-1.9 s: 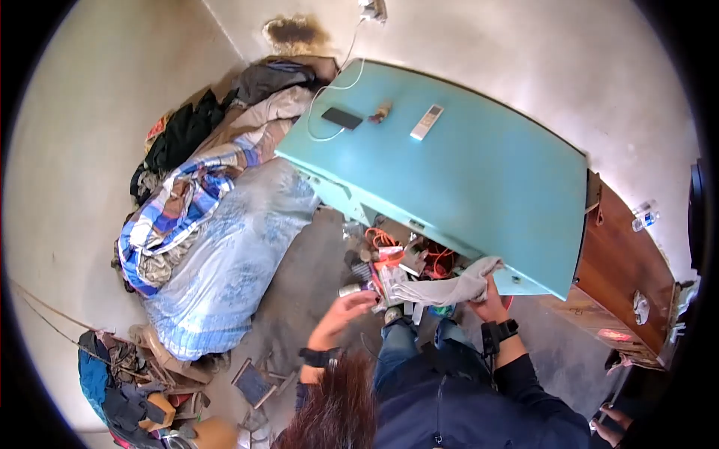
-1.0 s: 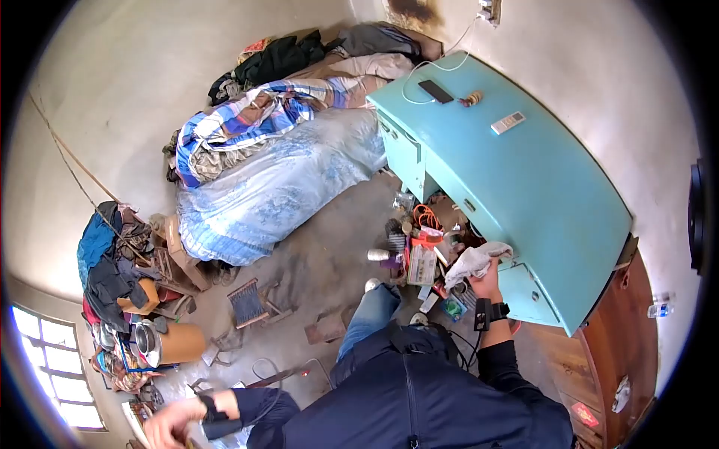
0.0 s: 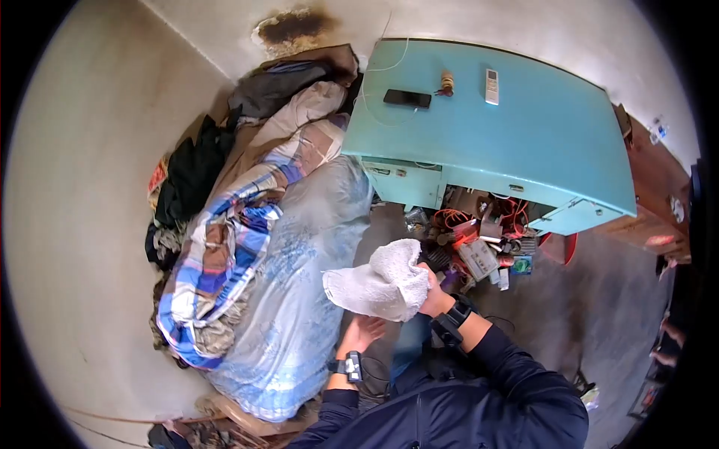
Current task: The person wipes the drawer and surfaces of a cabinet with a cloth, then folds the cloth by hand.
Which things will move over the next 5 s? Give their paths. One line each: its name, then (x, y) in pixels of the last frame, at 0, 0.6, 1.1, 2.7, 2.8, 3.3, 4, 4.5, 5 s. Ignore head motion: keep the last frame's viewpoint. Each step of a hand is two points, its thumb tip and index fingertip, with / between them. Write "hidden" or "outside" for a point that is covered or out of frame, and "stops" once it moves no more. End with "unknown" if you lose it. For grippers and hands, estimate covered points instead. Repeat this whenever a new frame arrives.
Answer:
white cloth: (380, 281) (394, 243) (400, 197) (411, 164) (405, 165) (492, 175) (421, 209) (431, 178) (416, 197)
left hand: (361, 312)/(375, 311) (329, 262)/(351, 254) (355, 199)/(360, 197) (351, 170)/(352, 168) (358, 174)/(359, 170) (417, 171)/(420, 169) (369, 196)/(373, 193) (370, 179)/(375, 181) (372, 190)/(377, 188)
right hand: (416, 264)/(395, 267) (429, 222)/(411, 222) (443, 193)/(431, 189) (422, 166)/(419, 165) (415, 165)/(412, 166) (493, 176)/(500, 181) (437, 211)/(444, 211) (436, 179)/(445, 178) (431, 196)/(438, 197)

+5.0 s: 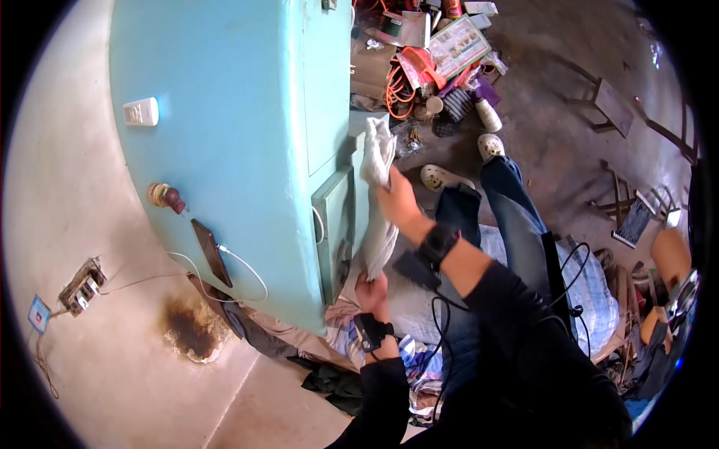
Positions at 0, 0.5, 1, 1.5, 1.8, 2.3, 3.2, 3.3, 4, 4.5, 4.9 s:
white cloth: (379, 202) (360, 216) (352, 238) (349, 250) (368, 251) (340, 225) (369, 256) (387, 246) (367, 248) (353, 249) (422, 236)
left hand: (373, 271)/(370, 260) (364, 281)/(358, 272) (359, 304)/(354, 297) (351, 302)/(344, 291) (361, 296)/(360, 288) (359, 304)/(352, 298) (363, 308)/(361, 302) (376, 299)/(376, 290) (369, 297)/(368, 288) (363, 289)/(360, 278) (406, 290)/(405, 283)
right hand: (378, 189)/(377, 170) (356, 227)/(358, 213) (351, 255)/(354, 246) (350, 257)/(353, 254) (374, 226)/(369, 218) (340, 256)/(333, 249) (379, 252)/(374, 250) (398, 233)/(395, 226) (370, 251)/(363, 236) (360, 266)/(357, 257) (433, 209)/(432, 200)

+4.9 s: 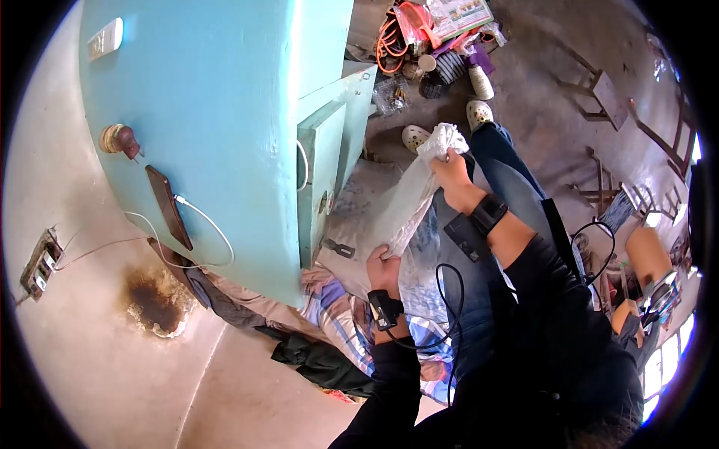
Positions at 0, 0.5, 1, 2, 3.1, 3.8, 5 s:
white cloth: (413, 193) (387, 207) (377, 191) (352, 175) (390, 235) (498, 248) (489, 275)
left hand: (391, 255)/(389, 247) (355, 276)/(354, 272) (349, 250)/(348, 247) (358, 224)/(353, 216) (401, 265)/(402, 264) (523, 268)/(517, 271) (520, 296)/(514, 299)
right hand: (430, 163)/(429, 153) (388, 200)/(385, 192) (406, 167)/(401, 154) (349, 169)/(346, 165) (531, 233)/(544, 218) (601, 213)/(602, 212) (583, 224)/(587, 219)

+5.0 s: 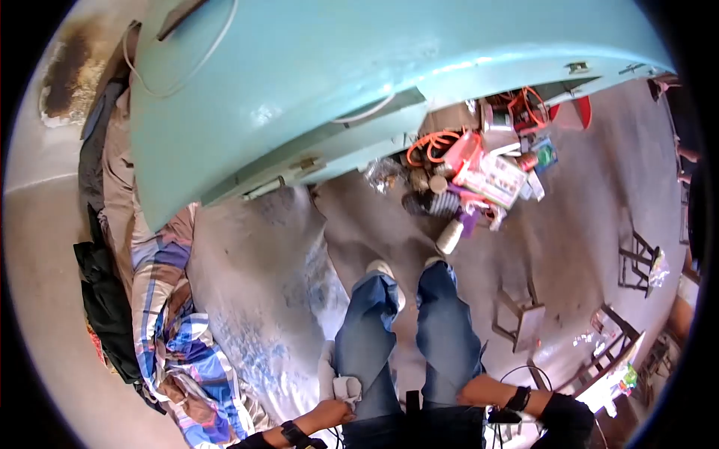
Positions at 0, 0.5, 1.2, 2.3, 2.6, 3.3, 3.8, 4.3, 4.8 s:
white cloth: (336, 379) (275, 287) (265, 293) (305, 190) (333, 184) (341, 159) (335, 163) (339, 170) (347, 168)
left hand: (355, 419)/(344, 416) (255, 311)/(259, 318) (221, 325)/(227, 320) (315, 213)/(297, 192) (325, 215)/(307, 194) (312, 192)/(302, 174) (309, 191)/(307, 170) (312, 191)/(313, 172) (316, 195)/(322, 174)
right hand: (465, 395)/(471, 392) (389, 151)/(369, 104) (388, 144)/(406, 95) (342, 170)/(346, 156) (393, 156)/(388, 152) (370, 159)/(351, 151) (384, 152)/(349, 157) (393, 162)/(355, 159) (399, 165)/(371, 154)

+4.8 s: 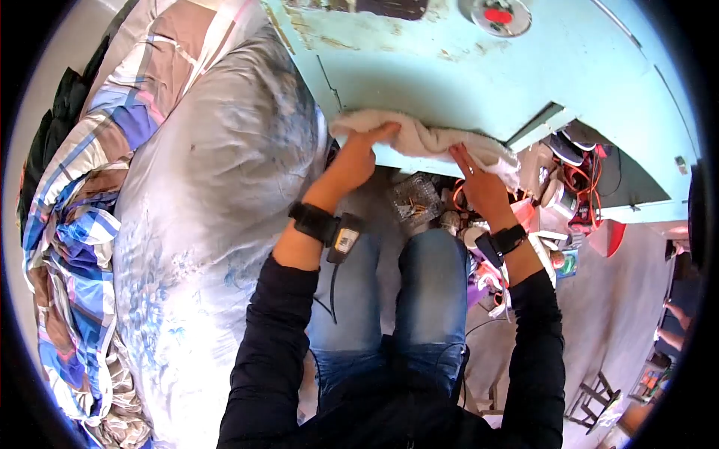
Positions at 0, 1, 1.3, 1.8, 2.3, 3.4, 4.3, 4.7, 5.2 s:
white cloth: (424, 141) (385, 120) (424, 93) (465, 105) (448, 141) (453, 149) (453, 155) (497, 162) (453, 195)
left hand: (368, 146)/(397, 123) (333, 127)/(349, 96) (329, 108)/(338, 62) (367, 115)/(378, 76) (398, 146)/(415, 115) (408, 147)/(428, 122) (402, 146)/(413, 112) (447, 171)/(455, 137) (419, 193)/(422, 174)
right hand: (474, 180)/(457, 146) (438, 161)/(423, 125) (468, 133)/(452, 89) (496, 141)/(487, 105) (466, 177)/(467, 140) (451, 186)/(467, 154) (462, 205)/(489, 173) (507, 188)/(534, 165) (481, 220)/(491, 212)

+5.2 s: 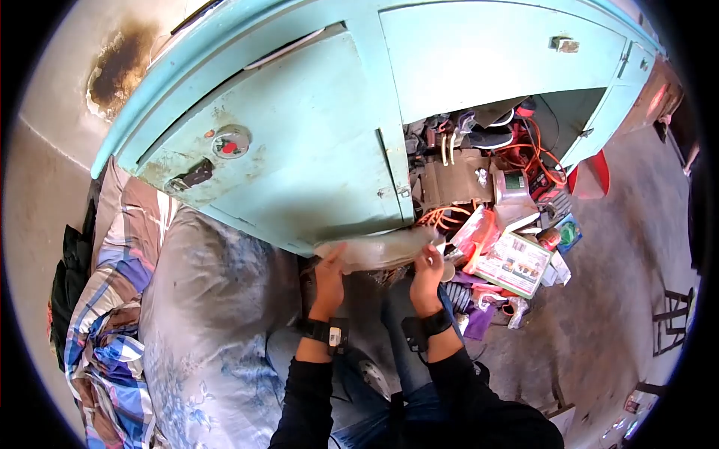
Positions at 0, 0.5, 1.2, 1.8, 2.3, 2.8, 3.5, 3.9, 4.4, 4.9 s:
white cloth: (377, 249) (363, 239) (362, 221) (312, 244) (348, 238) (306, 233) (292, 219) (298, 226) (288, 217) (280, 219)
left hand: (345, 262)/(343, 245) (337, 253)/(329, 237) (323, 235)/(319, 222) (275, 260)/(270, 248) (313, 256)/(310, 245) (259, 270)/(254, 258) (267, 248)/(258, 225) (274, 240)/(268, 217) (257, 233)/(246, 212) (259, 235)/(244, 213)
right hand: (416, 256)/(424, 244) (405, 223)/(404, 219) (397, 213)/(411, 209) (338, 234)/(341, 229) (376, 222)/(377, 218) (310, 230)/(314, 216) (295, 223)/(295, 211) (302, 232)/(300, 213) (294, 216)/(293, 201) (295, 214)/(295, 196)

